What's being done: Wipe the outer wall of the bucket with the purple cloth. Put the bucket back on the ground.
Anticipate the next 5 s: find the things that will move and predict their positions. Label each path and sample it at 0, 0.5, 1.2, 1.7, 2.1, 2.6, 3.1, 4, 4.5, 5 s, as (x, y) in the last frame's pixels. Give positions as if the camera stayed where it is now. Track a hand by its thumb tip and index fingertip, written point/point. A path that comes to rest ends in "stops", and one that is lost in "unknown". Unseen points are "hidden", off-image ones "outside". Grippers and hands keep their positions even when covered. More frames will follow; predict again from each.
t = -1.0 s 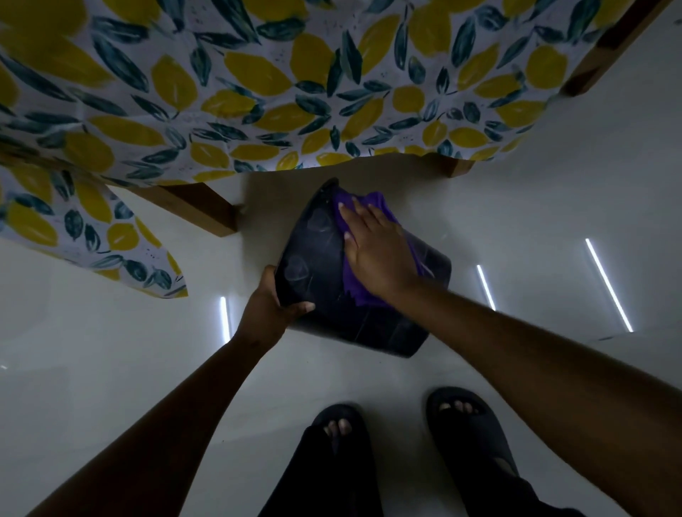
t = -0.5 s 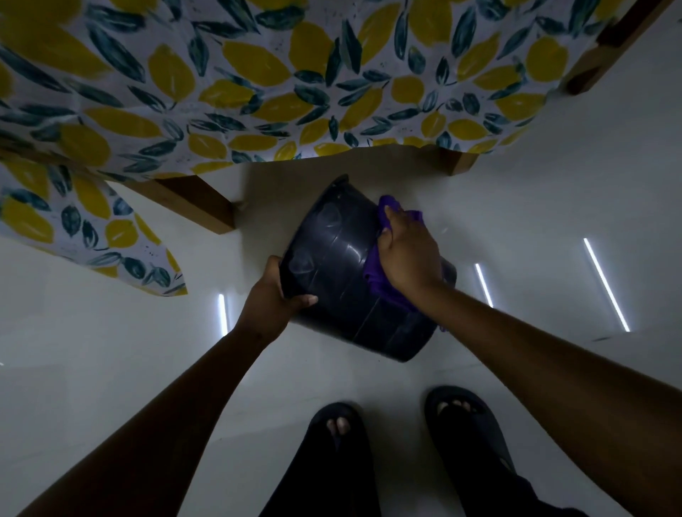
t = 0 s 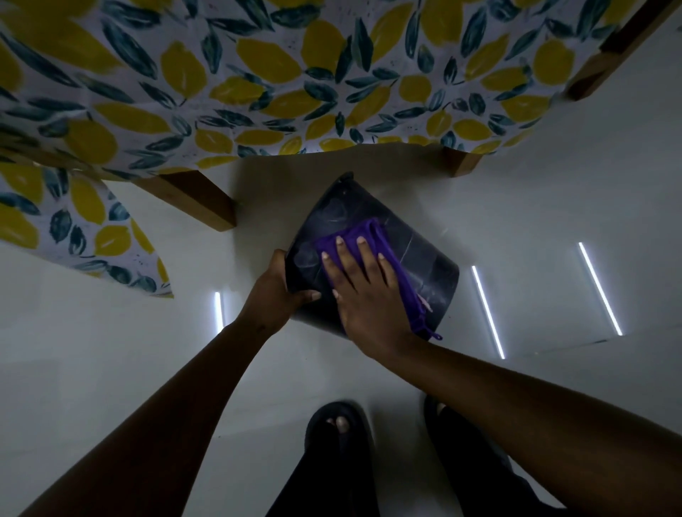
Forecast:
black plastic bucket: (368, 267) (368, 269) (369, 265) (351, 294) (380, 277) (366, 287) (368, 284) (355, 310) (338, 273) (358, 281)
purple cloth: (375, 272) (419, 263) (416, 252) (397, 275) (397, 251) (412, 267) (403, 266) (395, 282) (451, 277) (470, 212)
left hand: (320, 290)/(302, 258) (323, 290)/(304, 260) (325, 292)/(305, 262) (323, 235)/(309, 245) (341, 241)/(331, 249) (323, 264)/(308, 267) (321, 261)/(309, 261) (358, 264)/(346, 255) (387, 312)/(387, 299) (390, 384)/(389, 353)
right hand: (340, 296)/(335, 251) (425, 223)/(419, 223) (405, 204)/(402, 204) (368, 258)/(372, 231) (379, 217)/(379, 198) (382, 249)/(383, 220) (383, 214)/(378, 212) (399, 255)/(395, 216) (465, 252)/(467, 248) (474, 223)/(478, 211)

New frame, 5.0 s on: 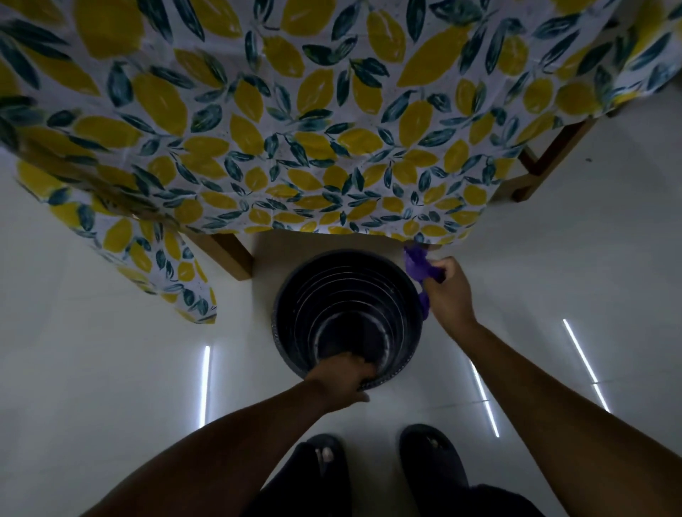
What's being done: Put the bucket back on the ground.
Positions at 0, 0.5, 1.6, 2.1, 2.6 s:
purple cloth: (422, 273) (398, 285) (396, 300) (388, 295) (389, 292)
left hand: (367, 396)/(368, 374) (360, 411)/(367, 380) (350, 410)/(339, 381) (274, 328)/(260, 303) (277, 322)/(271, 298)
right hand: (424, 280)/(427, 273) (386, 310)/(376, 294) (412, 280)/(424, 273) (393, 301)/(409, 284) (394, 301)/(404, 290)

